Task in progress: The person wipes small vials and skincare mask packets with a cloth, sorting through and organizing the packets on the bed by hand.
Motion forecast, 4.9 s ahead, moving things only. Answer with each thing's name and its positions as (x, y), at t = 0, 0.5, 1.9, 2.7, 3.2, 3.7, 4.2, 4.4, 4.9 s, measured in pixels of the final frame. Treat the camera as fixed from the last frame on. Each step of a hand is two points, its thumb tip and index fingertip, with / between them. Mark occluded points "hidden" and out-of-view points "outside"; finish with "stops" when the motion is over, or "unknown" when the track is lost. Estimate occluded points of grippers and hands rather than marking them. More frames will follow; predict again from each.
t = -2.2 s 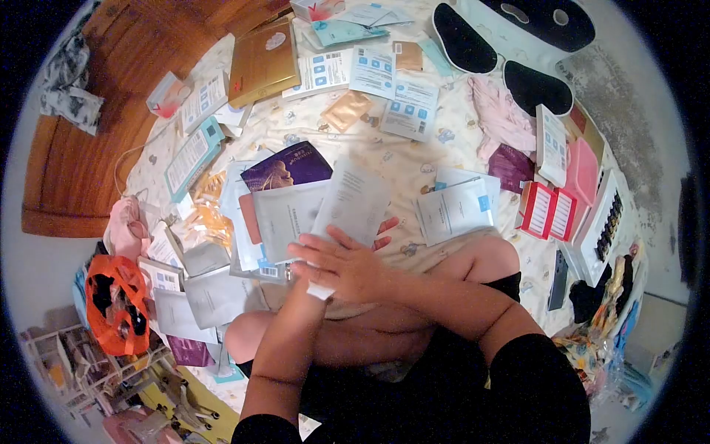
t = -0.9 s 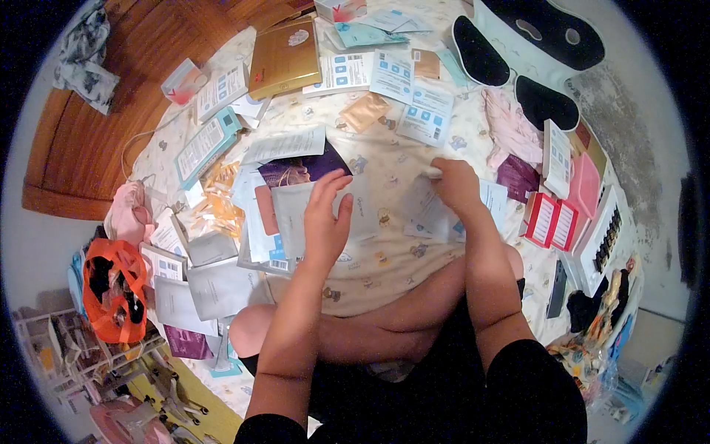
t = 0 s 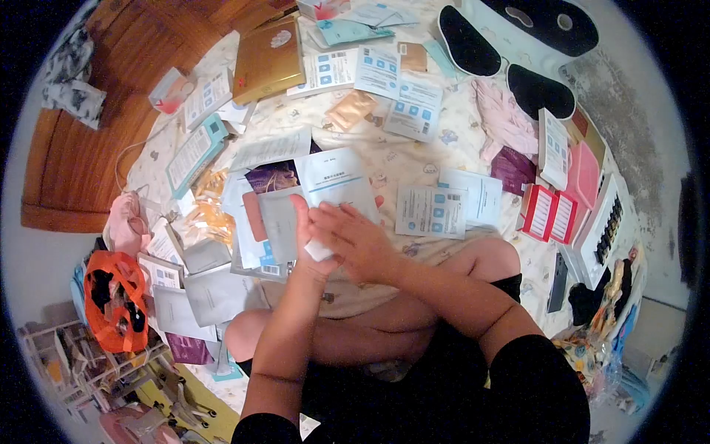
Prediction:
white wiping cloth: (318, 249) (321, 236) (415, 178) (394, 186) (314, 263) (320, 247) (394, 160) (350, 195) (391, 164)
white and blue mask packet: (338, 198) (343, 204) (336, 212) (324, 193) stops
white and blue mask packet: (430, 212) (430, 212) (420, 212) (349, 201) (333, 203) (340, 202) (356, 203) (345, 222) (392, 235)
left hand: (296, 197)/(349, 183) (301, 196)/(346, 190) (323, 195)/(295, 163) (296, 203)/(342, 176) (285, 192)/(343, 177) (303, 193)/(347, 181) (317, 189)/(345, 180) (325, 194)/(321, 177) (384, 224)/(378, 193)
right hand: (333, 254)/(312, 230) (337, 244)/(318, 219) (411, 184)/(414, 174) (374, 170)/(376, 172) (329, 266)/(304, 247) (330, 251)/(315, 219) (390, 157)/(371, 162) (356, 197)/(343, 197) (401, 171)/(400, 149)

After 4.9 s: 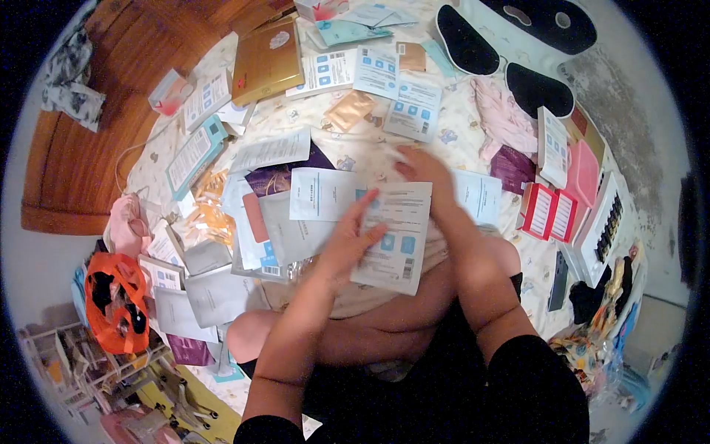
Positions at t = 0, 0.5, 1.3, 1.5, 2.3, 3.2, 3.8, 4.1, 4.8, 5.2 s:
white wiping cloth: (390, 164) (444, 163) (332, 206) (315, 256) (386, 166) (363, 168) (437, 173) (426, 165) (326, 233) (345, 174)
white and blue mask packet: (392, 235) (281, 200) (283, 199) (283, 199) (283, 199) (283, 199) (283, 199) hidden hidden hidden
white and blue mask packet: (477, 198) (447, 201) (336, 206) (342, 204) (363, 208) (355, 219) (280, 201) stops
white and blue mask packet: hidden hidden (472, 200) (472, 200) (472, 200) (472, 200) (461, 203) (406, 195) (357, 193) (358, 212)
left hand: (384, 224)/(378, 193) (285, 190)/(250, 169) (293, 198)/(341, 180) (294, 197)/(349, 178) (342, 193)/(340, 180) (357, 214)/(375, 208) (258, 192)/(233, 176) (353, 205)/(353, 182) (312, 203)/(353, 182) (324, 199)/(359, 191)
right hand: (401, 171)/(400, 149) (451, 170)/(447, 156) (343, 219)/(339, 189) (326, 267)/(305, 237) (382, 173)/(359, 177) (368, 184)/(366, 161) (446, 178)/(445, 169) (406, 170)/(402, 156) (332, 244)/(321, 208) (354, 198)/(353, 169)

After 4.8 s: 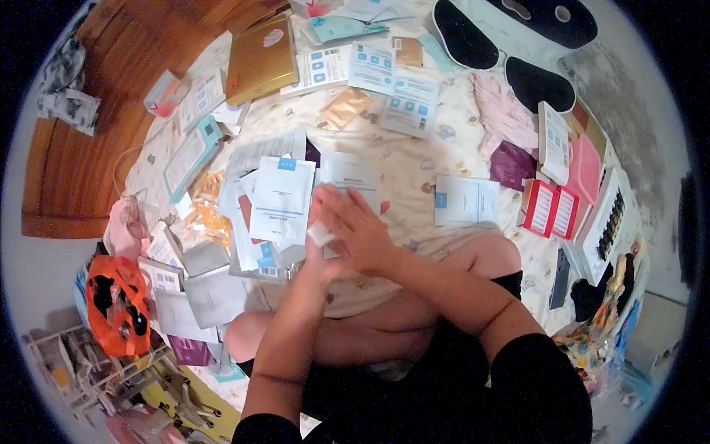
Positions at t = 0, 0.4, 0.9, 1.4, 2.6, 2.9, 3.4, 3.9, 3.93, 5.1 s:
white wiping cloth: (321, 234) (339, 174) (392, 184) (318, 253) (426, 166) (429, 180) (434, 188) (411, 166) (410, 167) (333, 208)
white and blue mask packet: (349, 194) (352, 214) (354, 201) (327, 197) (270, 202) stops
white and blue mask packet: (467, 201) (467, 201) (467, 201) (467, 201) (467, 201) (446, 221) (438, 218) (326, 222) (330, 213) (341, 193)
left hand: (306, 204)/(348, 182) (318, 200)/(354, 191) (324, 199)/(349, 189) (332, 203)/(350, 184) (240, 204)/(216, 187) (256, 198)/(234, 182) (272, 194)/(262, 181) (339, 209)/(359, 200) (341, 208)/(358, 200) (307, 198)/(344, 187)
right hand: (327, 245)/(315, 210) (349, 198)/(348, 169) (393, 150)/(371, 152) (322, 264)/(309, 232) (430, 191)/(432, 166) (443, 188)/(438, 175) (446, 203)/(436, 183) (391, 172)/(389, 165) (390, 170)/(387, 164) (338, 224)/(327, 185)

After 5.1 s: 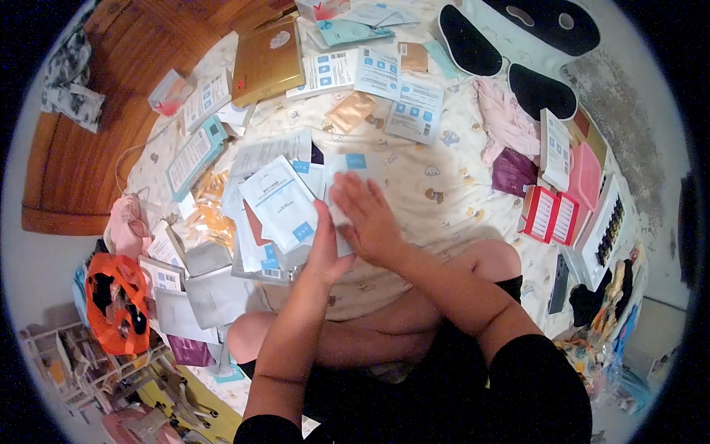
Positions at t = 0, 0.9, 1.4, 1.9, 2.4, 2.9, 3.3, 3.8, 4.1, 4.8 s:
white wiping cloth: (339, 211) (342, 231) (393, 160) (404, 148) (383, 171) (394, 152) (332, 202) (331, 185) (346, 171) (377, 160)
white and blue mask packet: (355, 198) (337, 208) (330, 192) (302, 177) stops
white and blue mask packet: (414, 115) (414, 115) (414, 115) (411, 109) (362, 169) (335, 196) (351, 182) (355, 185) (349, 202) (351, 190)
left hand: (313, 200)/(350, 191) (332, 204)/(353, 187) (321, 204)/(315, 180) (312, 201)/(297, 175) (293, 185)/(330, 179) (305, 191)/(320, 168) (309, 197)/(332, 183) (314, 201)/(334, 180) (326, 200)/(342, 182) (345, 214)/(339, 181)
right hand: (343, 227)/(334, 189) (337, 241)/(324, 218) (417, 145)/(422, 136) (425, 138)/(417, 138) (396, 156)/(374, 153) (415, 149)/(402, 149) (328, 244)/(335, 219) (331, 229)/(324, 191) (343, 204)/(342, 167) (385, 156)/(374, 153)

